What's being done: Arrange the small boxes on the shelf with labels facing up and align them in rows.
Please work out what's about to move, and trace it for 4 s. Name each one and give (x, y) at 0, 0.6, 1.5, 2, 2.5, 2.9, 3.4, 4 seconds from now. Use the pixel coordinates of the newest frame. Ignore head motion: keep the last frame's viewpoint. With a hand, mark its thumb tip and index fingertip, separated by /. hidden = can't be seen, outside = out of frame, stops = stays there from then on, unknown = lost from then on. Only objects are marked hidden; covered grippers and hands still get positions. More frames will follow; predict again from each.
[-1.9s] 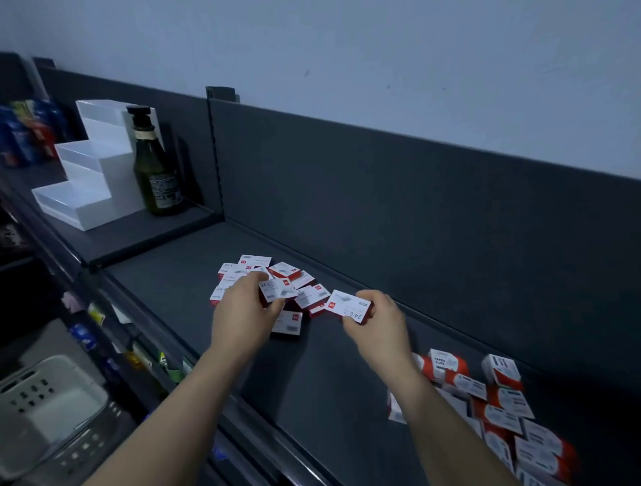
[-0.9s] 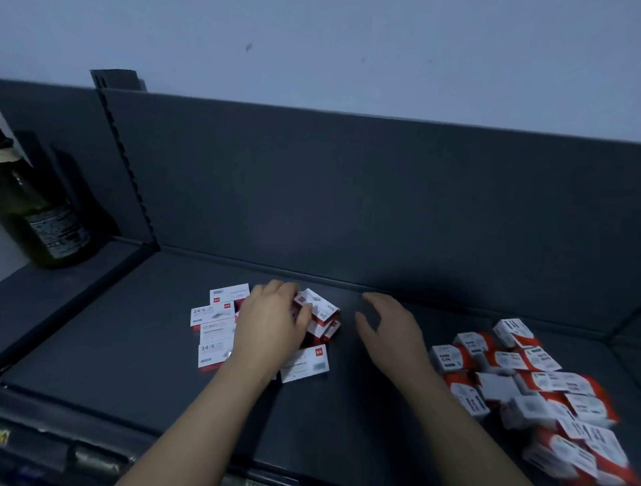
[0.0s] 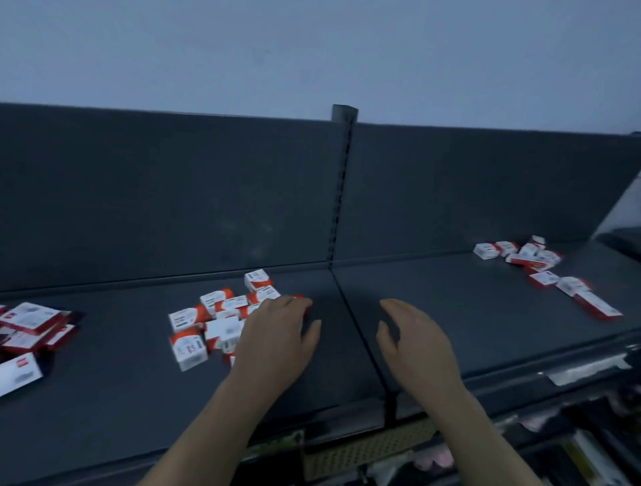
orange and white paper clip box: (486, 251) (486, 251) (496, 248) (484, 259) (430, 270) (333, 300) (268, 305) (266, 307)
orange and white paper clip box: (506, 248) (506, 248) (506, 248) (502, 249) (459, 252) (376, 287) (317, 318) hidden
left hand: (318, 316)/(313, 299) (470, 279)/(458, 264) (497, 253)/(493, 242) (492, 262)/(482, 258) (442, 273)/(426, 257) (347, 308)/(328, 284) (268, 313)/(259, 291) (360, 298)/(351, 283)
right hand: (383, 328)/(383, 316) (527, 307)/(521, 288) (541, 244)/(536, 241) (502, 249)/(508, 244) (463, 262)/(462, 247) (382, 299)/(372, 266) (322, 331)/(316, 311) (404, 299)/(406, 268)

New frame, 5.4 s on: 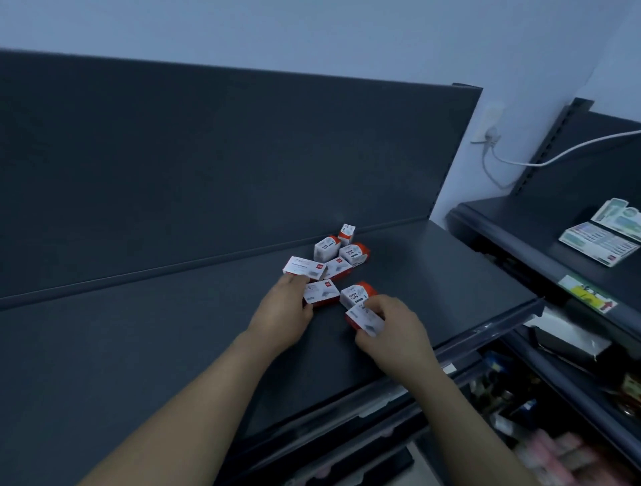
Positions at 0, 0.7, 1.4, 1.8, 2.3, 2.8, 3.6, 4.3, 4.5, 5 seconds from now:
flat white and red staple box: (320, 292) outside hidden hidden hidden hidden hidden hidden hidden hidden
flat white and red staple box: (365, 319) (77, 352) outside outside outside outside outside stops
left hand: (310, 300)/(311, 279) outside unknown
right hand: (359, 329)/(360, 309) (45, 390)/(55, 365) outside outside outside outside outside (114, 439)/(154, 379) (204, 371)/(237, 329) (331, 304)/(342, 287)

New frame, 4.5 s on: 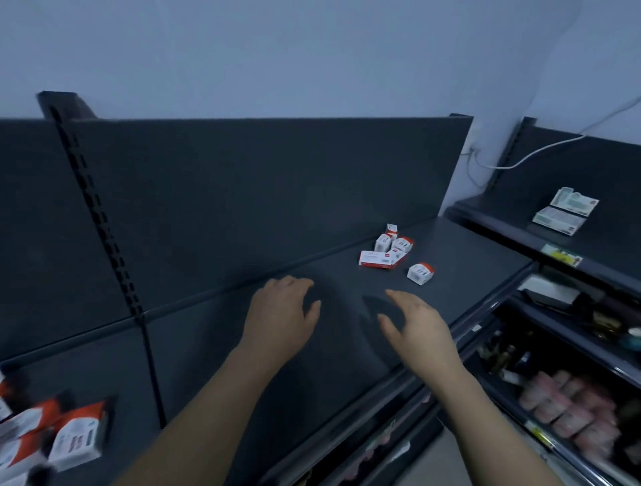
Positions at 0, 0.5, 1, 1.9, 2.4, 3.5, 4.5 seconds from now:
orange and white paper clip box: (384, 243) (384, 243) (385, 239) (248, 292) outside outside outside
orange and white paper clip box: (421, 273) (419, 273) (413, 267) (291, 279) (129, 356) hidden hidden
left hand: (319, 296)/(313, 275) (371, 256)/(365, 248) (390, 241)/(381, 241) (262, 305)/(245, 306) outside (158, 331)/(151, 316) (377, 263)/(370, 240)
right hand: (381, 315)/(386, 290) (418, 275)/(419, 263) (411, 263)/(417, 245) (290, 293)/(293, 268) (119, 382)/(119, 343) (235, 317)/(232, 289) (416, 256)/(403, 239)

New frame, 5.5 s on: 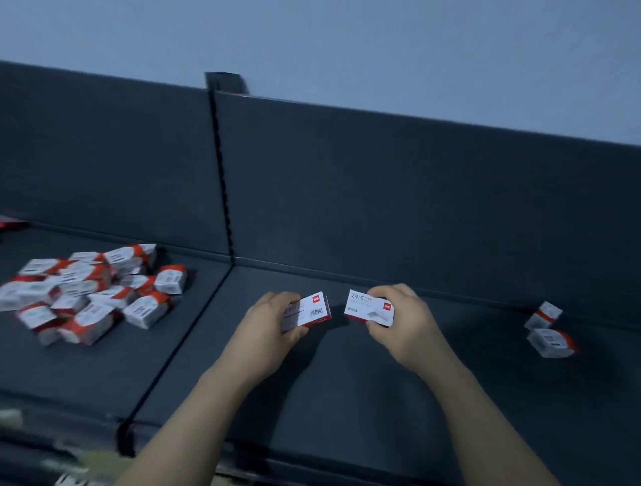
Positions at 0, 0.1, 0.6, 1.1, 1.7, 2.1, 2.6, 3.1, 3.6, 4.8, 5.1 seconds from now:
flat white and red staple box: (306, 312) (256, 311) outside outside outside outside outside stops
flat white and red staple box: (370, 308) (323, 303) (57, 292) outside outside outside outside stops
orange and white paper clip box: (553, 344) (553, 344) (553, 344) (553, 344) (553, 344) (553, 344) (553, 344) (553, 344) (553, 344) (557, 344) (599, 363)
left hand: (304, 325)/(304, 298) (252, 325)/(251, 298) outside outside outside outside outside (109, 303)/(135, 278) (274, 327)/(291, 298) (515, 308)/(511, 289) (561, 324)/(550, 313)
right hand: (372, 322)/(363, 304) (322, 315)/(314, 294) (24, 305)/(32, 269) outside outside outside (6, 257)/(40, 236) (167, 342)/(208, 316) (348, 384)/(379, 359) (550, 344)/(564, 335) (590, 361)/(618, 341)

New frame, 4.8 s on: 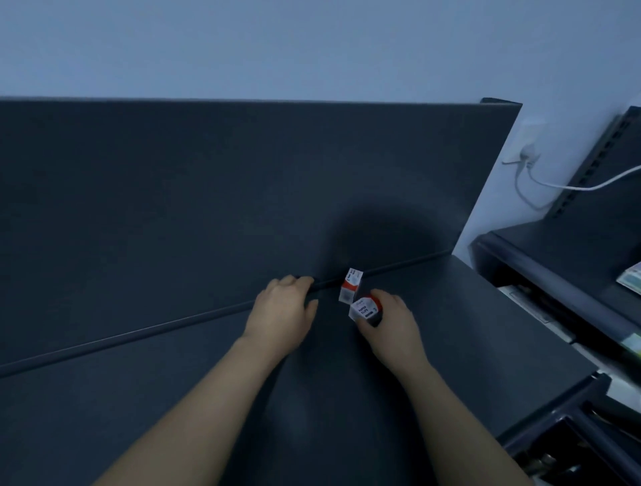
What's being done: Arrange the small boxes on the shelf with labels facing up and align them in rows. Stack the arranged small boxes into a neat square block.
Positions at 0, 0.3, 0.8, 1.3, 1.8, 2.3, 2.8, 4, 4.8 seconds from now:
orange and white paper clip box: (351, 286) (355, 281) (271, 302) outside outside outside hidden hidden hidden
orange and white paper clip box: (365, 309) (397, 312) (324, 315) outside outside outside hidden hidden hidden
left hand: (316, 296)/(311, 274) (361, 290)/(353, 280) (259, 309)/(269, 286) outside outside outside unknown
right hand: (356, 315)/(366, 299) (387, 318)/(404, 287) (313, 327)/(327, 288) outside outside outside unknown

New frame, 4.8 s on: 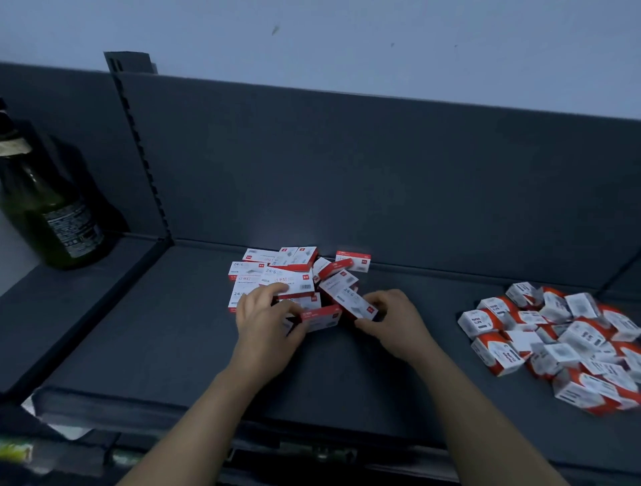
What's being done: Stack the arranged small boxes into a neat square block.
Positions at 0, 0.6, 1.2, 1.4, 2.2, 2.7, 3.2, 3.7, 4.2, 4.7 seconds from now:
flat white and red staple box: (349, 298) (398, 336) (397, 341) (397, 348) (342, 331) (336, 325) stops
flat white and red staple box: (320, 319) (339, 341) (341, 340) (333, 330) (342, 344) (336, 338) stops
flat white and red staple box: (261, 332) (261, 332) (261, 332) (261, 332) (261, 332) (275, 333) (311, 366) (333, 352) stops
flat white and red staple box: hidden (250, 297) (250, 297) (250, 297) (250, 297) (250, 297) (250, 297) (250, 297) (249, 294) (281, 307)
left hand: (307, 320)/(303, 314) (344, 343)/(345, 304) (356, 372)/(349, 310) (323, 350)/(338, 296) (306, 319)/(313, 305) (283, 361)/(275, 311) (310, 375)/(315, 317) (336, 359)/(322, 319) (303, 307)/(281, 304) (270, 302)/(274, 304)
right hand: (355, 321)/(360, 300) (402, 353)/(406, 329) (405, 364)/(405, 332) (410, 365)/(405, 335) (352, 351)/(354, 328) (352, 354)/(355, 319) (358, 354)/(353, 324) (364, 351)/(354, 318) (356, 312)/(337, 303) (349, 372)/(346, 320)

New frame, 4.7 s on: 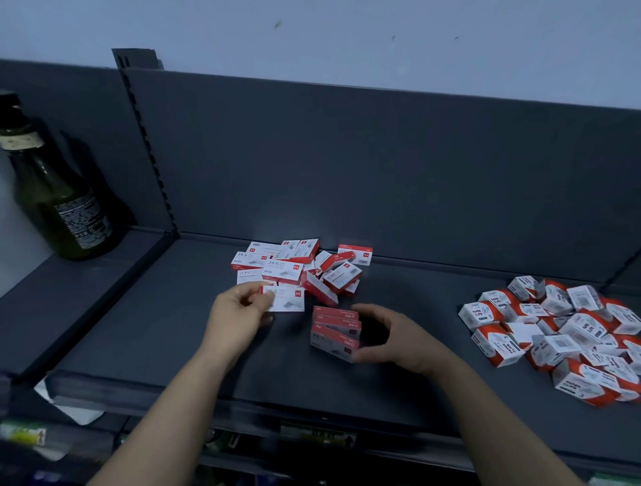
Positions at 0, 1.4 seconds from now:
flat white and red staple box: (334, 343) (337, 326)
flat white and red staple box: (283, 298) (329, 340)
left hand: (272, 292)/(276, 294) (308, 315)/(311, 295)
right hand: (349, 360)/(347, 311) (377, 338)/(357, 307)

